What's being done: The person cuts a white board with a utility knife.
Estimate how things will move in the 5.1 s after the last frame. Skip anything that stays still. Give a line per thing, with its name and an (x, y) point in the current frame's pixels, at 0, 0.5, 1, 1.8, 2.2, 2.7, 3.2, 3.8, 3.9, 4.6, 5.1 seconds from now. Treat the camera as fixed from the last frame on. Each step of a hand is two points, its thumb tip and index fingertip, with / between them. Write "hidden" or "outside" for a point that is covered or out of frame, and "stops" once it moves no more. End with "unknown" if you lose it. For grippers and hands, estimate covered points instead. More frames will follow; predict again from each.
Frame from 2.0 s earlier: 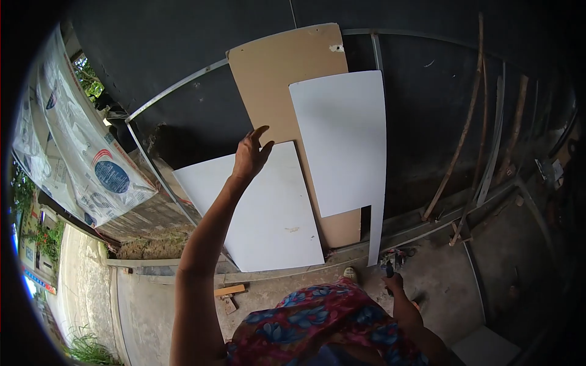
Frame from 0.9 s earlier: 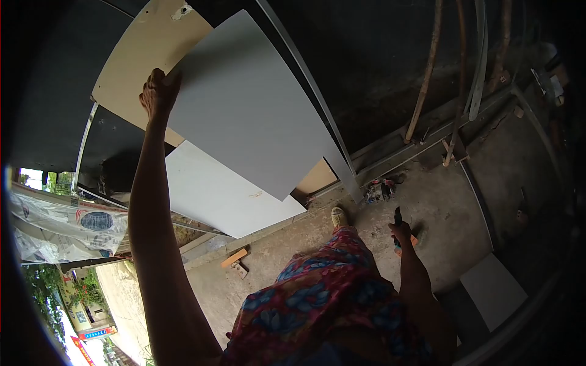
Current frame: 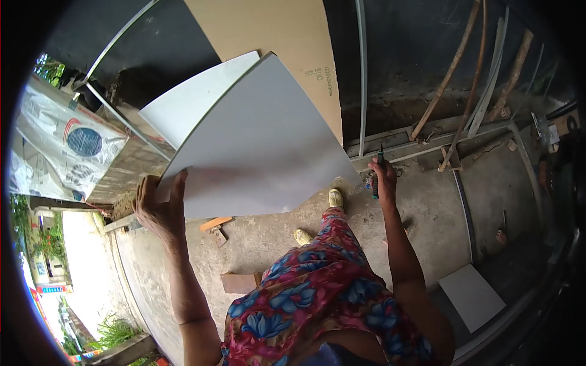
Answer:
white notched board: (261, 151) (240, 203) (248, 260) (243, 358) outside outside (299, 361) (302, 360) (299, 360) (286, 363) (285, 356)
black and teal utility knife: (378, 170) (329, 162) (302, 195) (218, 308) (228, 318) outside (250, 287) (248, 285) (246, 291) (232, 338) (238, 334)
left hand: (183, 171)/(163, 184) (186, 246)/(171, 264) (208, 317)/(199, 340) outside outside outside outside outside outside outside outside
right hand: (376, 164)/(375, 160) (323, 175)/(323, 165) (299, 211)/(308, 203) (226, 320)/(224, 310) (234, 323)/(226, 315) outside (253, 286)/(246, 286) (250, 285)/(246, 287) (249, 290)/(245, 292) (233, 335)/(228, 339) (243, 330)/(232, 338)

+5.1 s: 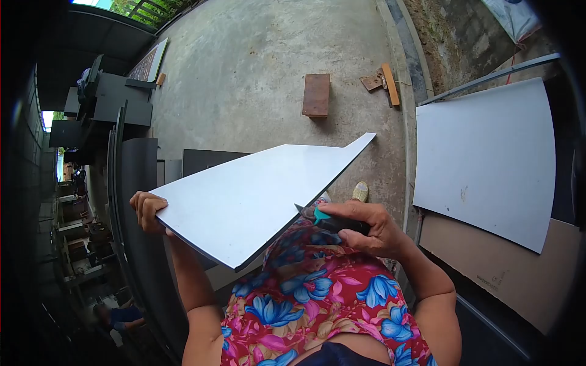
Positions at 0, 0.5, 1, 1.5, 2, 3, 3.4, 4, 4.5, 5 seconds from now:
white notched board: (249, 197) (257, 197) (252, 179) (239, 165) (217, 151) (243, 175) (243, 169) (233, 176) (240, 168) (248, 177)
black and teal utility knife: (334, 221) (358, 186) (348, 176) (357, 169) (286, 113) (335, 101) (349, 105) (268, 145) (347, 115) (365, 104)
left hand: (175, 238)/(162, 207) (173, 244)/(162, 210) (152, 209)/(149, 179) (143, 156)/(146, 124) (154, 166)/(145, 127) (179, 218)/(169, 198) (182, 223)/(173, 202) (180, 218)/(171, 194) (179, 224)/(170, 202) (188, 240)/(183, 219)
right hand: (344, 234)/(325, 206) (365, 195)/(355, 179) (354, 185)/(346, 170) (359, 174)/(357, 165) (290, 126)/(286, 102) (335, 106)/(337, 96) (345, 103)/(346, 98) (272, 129)/(249, 132) (348, 105)/(341, 107) (366, 110)/(367, 99)

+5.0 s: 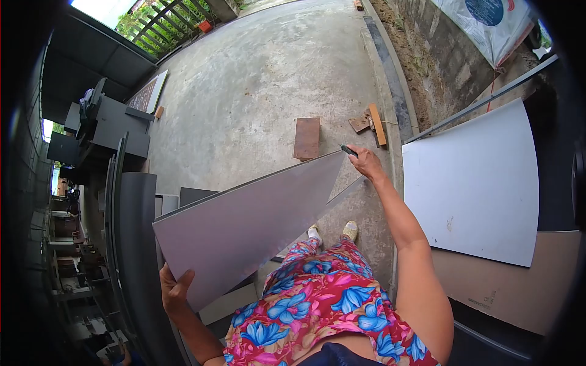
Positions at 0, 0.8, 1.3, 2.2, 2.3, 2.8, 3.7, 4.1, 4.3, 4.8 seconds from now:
white notched board: (243, 222) (246, 233) (226, 219) (235, 207) (237, 209) (242, 213) (247, 215) (251, 213) (249, 209) (242, 218)
black and teal utility knife: (350, 151) (355, 155) (282, 147) (296, 168) (291, 165) (322, 164) (354, 160) (359, 155) (354, 152) (339, 153)
left hand: (190, 274)/(186, 256) (194, 280)/(192, 268) (192, 255)/(192, 239) (188, 243)/(186, 224) (188, 243)/(185, 224) (186, 255)/(183, 238) (183, 263)/(176, 247) stops
right hand: (351, 156)/(351, 146) (357, 162)/(355, 148) (289, 158)/(279, 132) (300, 179)/(298, 152) (295, 178)/(295, 151) (321, 172)/(322, 153) (355, 163)/(353, 152) (358, 160)/(357, 151) (353, 156)/(353, 148) (340, 158)/(340, 150)

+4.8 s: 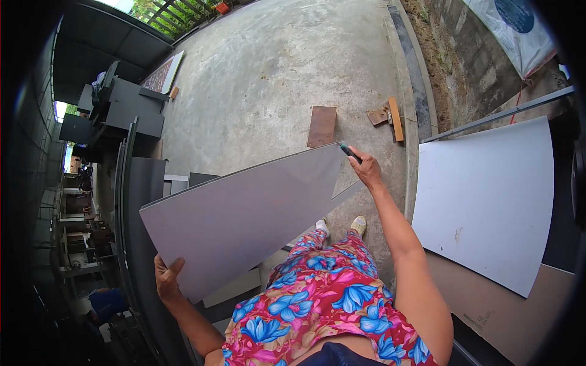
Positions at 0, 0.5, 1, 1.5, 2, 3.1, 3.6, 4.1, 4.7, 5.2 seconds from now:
white notched board: (243, 220) (242, 218) (238, 205) (238, 166) (253, 202) (284, 142) (287, 185) (281, 176) (284, 167) (284, 163)
black and teal utility knife: (351, 153) (355, 160) (341, 171) (297, 207) (199, 124) (223, 251) (447, 66) (374, 50) (387, 89) (391, 133)
left hand: (181, 262)/(177, 250) (183, 265)/(177, 252) (176, 230)/(173, 210) (177, 130)/(173, 115) (218, 152)/(230, 97) (248, 187)/(247, 181) (244, 198)/(246, 193) (237, 194)/(238, 191) (198, 207)/(194, 200) (191, 195)/(181, 170)
right hand: (351, 159)/(352, 149) (353, 163)/(358, 152) (339, 177)/(344, 165) (303, 220)/(300, 196) (222, 148)/(189, 85) (260, 270)/(203, 247) (456, 100)/(444, 17) (383, 86)/(379, 0) (376, 96)/(375, 94) (367, 138)/(378, 139)

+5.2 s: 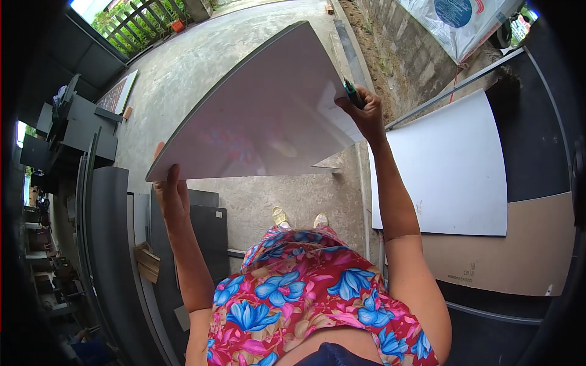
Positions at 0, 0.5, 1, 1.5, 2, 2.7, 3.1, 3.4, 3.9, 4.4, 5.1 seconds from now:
white notched board: (270, 124) (273, 105) (204, 53) outside (379, 98) (247, 121) (269, 52) (247, 114) (254, 145) (218, 168) (143, 197)
black and teal utility knife: (353, 94) (362, 95) (339, 17) (477, 48) (443, 155) (358, 187) (387, 198) (403, 205) (319, 136) (245, 151) (160, 180)
left hand: (177, 166)/(164, 147) (221, 158)/(210, 142) (269, 194)/(270, 199) (241, 164)/(270, 158) (184, 152)/(188, 140) (216, 79)/(227, 82) (280, 95)/(278, 97) (258, 120)/(262, 121) (267, 155)/(270, 155) (170, 172)/(168, 155) (123, 190)/(114, 183)
right hand: (336, 99)/(343, 101) (343, 100)/(359, 111) (308, 18)/(327, 36) (488, 7)/(472, 13) (462, 138)/(446, 123) (366, 178)/(356, 184) (394, 182)/(385, 187) (395, 191)/(386, 195) (313, 124)/(305, 118) (230, 148)/(231, 152) (169, 199)/(155, 162)

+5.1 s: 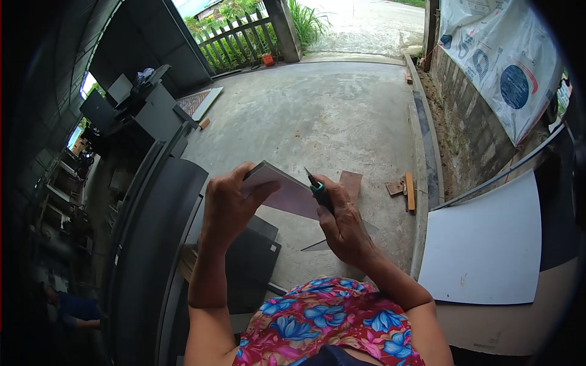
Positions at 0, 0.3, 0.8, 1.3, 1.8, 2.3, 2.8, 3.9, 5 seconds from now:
white notched board: (295, 199) (276, 194) (277, 196) (283, 204) (360, 222) (420, 242) (412, 256) (426, 278) (388, 243)
black and teal utility knife: (320, 192) (295, 191) (301, 200) (321, 217) (337, 219) (406, 234) (393, 270) (417, 294) (392, 289)
left hand: (274, 186)/(264, 176) (271, 180)/(259, 175) (259, 186)/(248, 177) (235, 191)/(223, 184) (254, 191)/(234, 168) (408, 179)/(393, 165) (420, 187)/(415, 159) (480, 198)/(476, 164) (404, 86)/(404, 87)
right hand: (321, 210)/(320, 175) (299, 210)/(298, 170) (303, 218)/(303, 183) (323, 228)/(322, 208) (337, 230)/(341, 211) (402, 241)/(408, 226) (388, 270)/(397, 267) (405, 299)/(422, 297) (390, 289)/(394, 290)

